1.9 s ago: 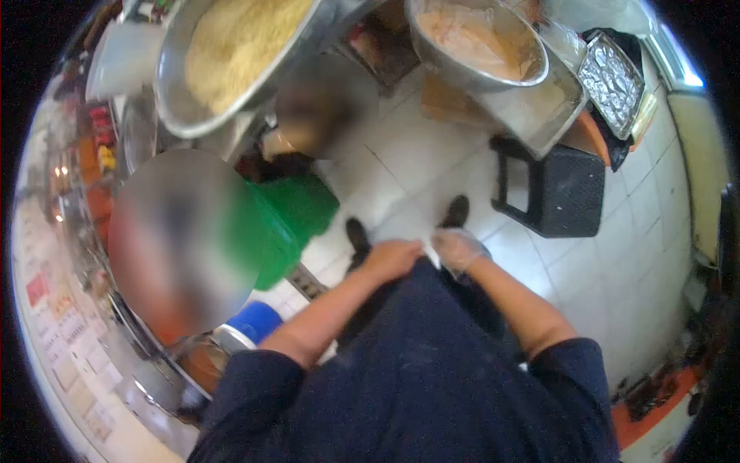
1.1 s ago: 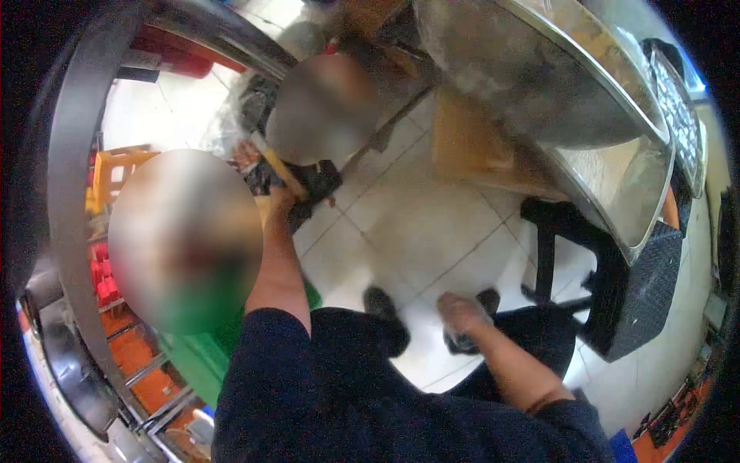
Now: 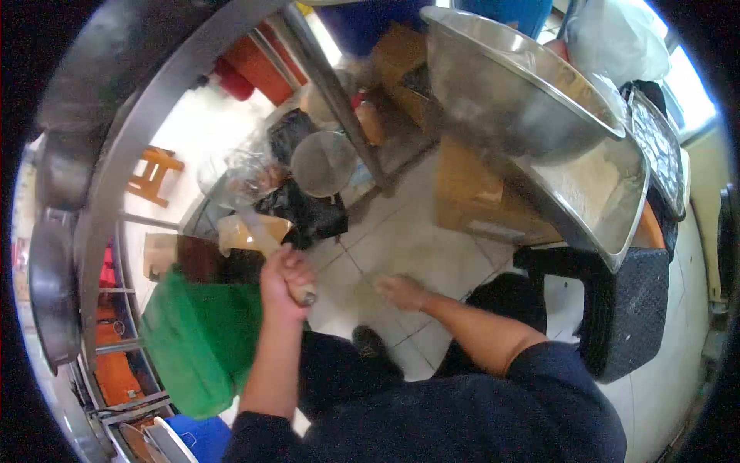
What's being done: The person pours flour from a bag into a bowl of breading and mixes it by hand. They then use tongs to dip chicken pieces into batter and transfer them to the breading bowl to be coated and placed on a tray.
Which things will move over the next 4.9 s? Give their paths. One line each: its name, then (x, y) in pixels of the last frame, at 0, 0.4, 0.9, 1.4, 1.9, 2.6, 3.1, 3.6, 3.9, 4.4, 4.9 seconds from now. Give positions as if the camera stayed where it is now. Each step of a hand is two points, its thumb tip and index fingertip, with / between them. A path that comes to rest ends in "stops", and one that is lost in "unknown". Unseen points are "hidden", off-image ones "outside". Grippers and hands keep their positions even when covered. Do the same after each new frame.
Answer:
wire skimmer with wooden handle: (257, 228) (286, 231) (358, 224) (370, 236) (347, 237) (288, 168) stops
clear plastic flour bag: (604, 95) (604, 95) (604, 95) (604, 95) (604, 95) (604, 95) (604, 95) (604, 95) (607, 108) (614, 84) (608, 47)
left hand: (286, 242)/(287, 253) (329, 256)/(340, 251) (405, 311)/(384, 319) (399, 299)/(390, 302) (383, 297)/(381, 297) (405, 290)/(402, 286) (687, 199)/(682, 176) (620, 102)/(610, 93) (620, 101)/(626, 93) (633, 51)/(629, 47) unknown
right hand: (380, 291)/(381, 290) (320, 259)/(323, 258) (388, 259)/(389, 248) (396, 256)/(401, 257) (367, 259)/(368, 254) (448, 285)/(439, 272) (586, 320)/(570, 322) (622, 188)/(632, 213) (623, 188)/(631, 202) (618, 188)/(622, 202) (612, 191)/(611, 203)

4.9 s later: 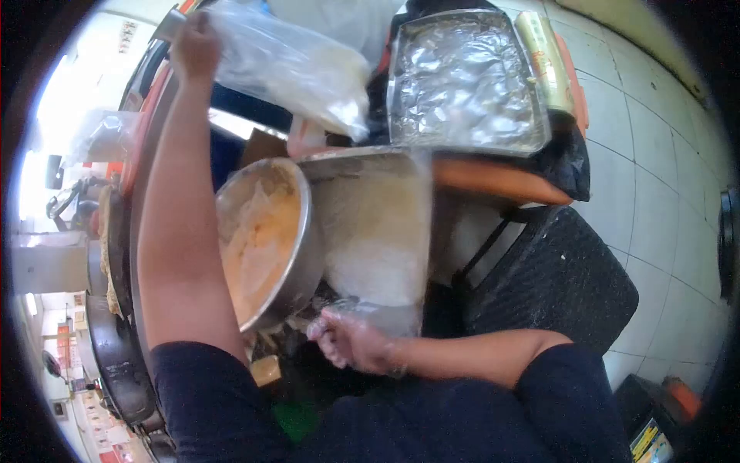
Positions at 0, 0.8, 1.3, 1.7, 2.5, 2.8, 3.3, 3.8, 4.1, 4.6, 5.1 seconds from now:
clear plastic flour bag: (295, 69) outside outside outside outside outside outside outside outside outside hidden
left hand: (209, 14)/(206, 13) (171, 426)/(180, 427) outside outside outside outside outside outside outside outside outside
right hand: (326, 308)/(316, 334) (384, 390)/(385, 381) (580, 425)/(582, 410) outside outside outside outside outside outside outside outside/(116, 459)

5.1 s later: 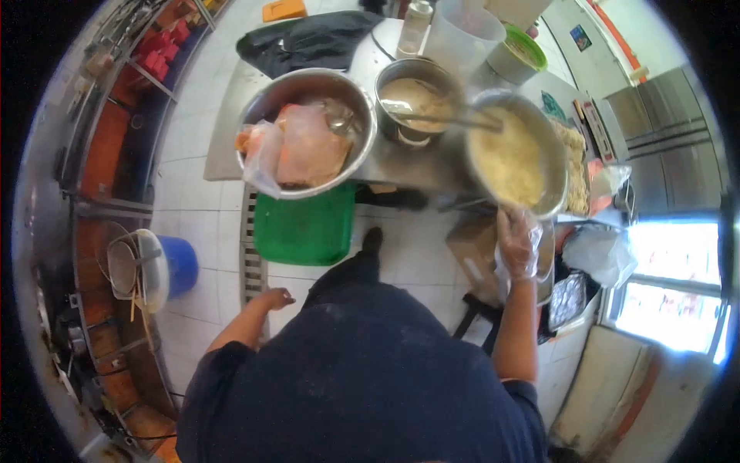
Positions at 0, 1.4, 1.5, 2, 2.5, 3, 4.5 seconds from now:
metal tongs: (453, 118) (430, 91) (432, 87) (455, 74) (464, 84) (457, 83) (446, 108)
left hand: (295, 299)/(288, 294) (332, 247)/(328, 250) (332, 244)/(327, 245) (313, 262)/(303, 264) (324, 236)/(310, 228) (323, 243)/(315, 239) (316, 238)/(313, 236)
right hand: (504, 213)/(506, 203) (462, 86)/(461, 90) (469, 82)/(468, 85) (494, 74)/(493, 75) (496, 72)/(495, 73) (483, 72)/(484, 73) (472, 136)/(469, 138)

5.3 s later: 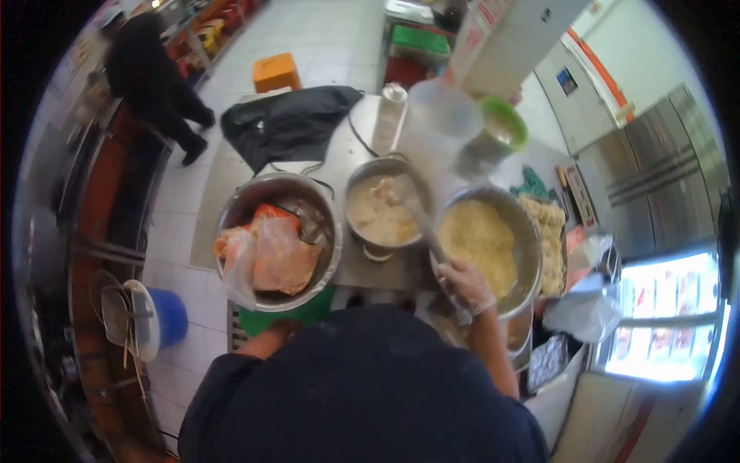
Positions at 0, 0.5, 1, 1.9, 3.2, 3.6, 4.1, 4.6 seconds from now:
metal tongs: (425, 228) (499, 273) (408, 233) stops
battered chicken piece: (393, 191) (487, 232) (482, 241) (473, 253) hidden (485, 273) (491, 249) (480, 259)
left hand: (303, 334)/(302, 331) (300, 337)/(299, 334) (305, 334)/(303, 332) (343, 360)/(339, 359) stops
right hand: (442, 266)/(438, 267) (513, 307)/(523, 290) (451, 243)/(454, 233) (483, 218)/(482, 208) (496, 264)/(497, 244) (493, 279)/(496, 262) (471, 244)/(483, 218) (481, 250)/(487, 232)

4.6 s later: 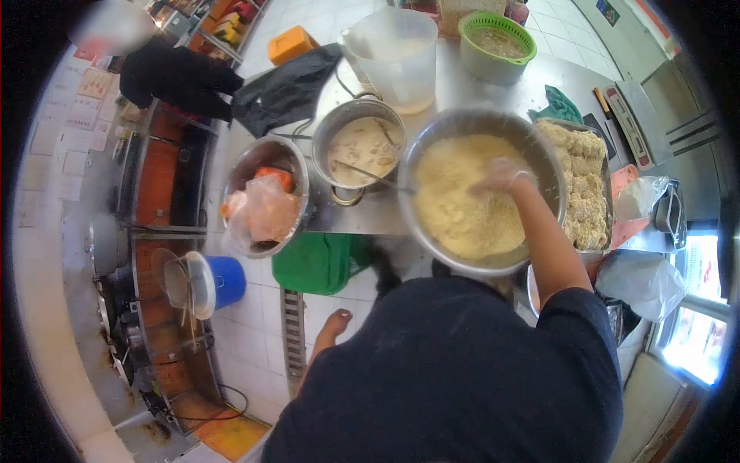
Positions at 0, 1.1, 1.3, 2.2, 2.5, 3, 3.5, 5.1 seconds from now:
battered chicken piece: (476, 197) (466, 177) (464, 173) (444, 175) (432, 165) (442, 163) (446, 167) hidden
right hand: (473, 185)/(489, 164) (472, 164)/(479, 136) (481, 220)/(490, 190) (422, 183)/(438, 139) (432, 177)/(445, 144) (448, 163)/(448, 146) (435, 177)/(437, 152) (477, 197)/(483, 175)

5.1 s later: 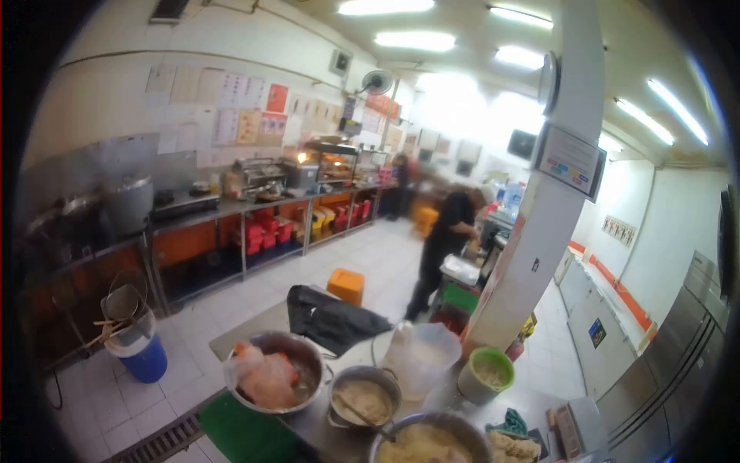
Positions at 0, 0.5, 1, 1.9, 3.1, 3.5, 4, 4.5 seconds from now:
battered chicken piece: hidden hidden (417, 452) (421, 453) hidden hidden outside hidden
right hand: (428, 462)/(437, 452) (432, 454)/(436, 450) outside/(439, 455) outside/(406, 448) (427, 453)/(439, 450) (440, 435)/(446, 426) outside (403, 456)/(422, 434)

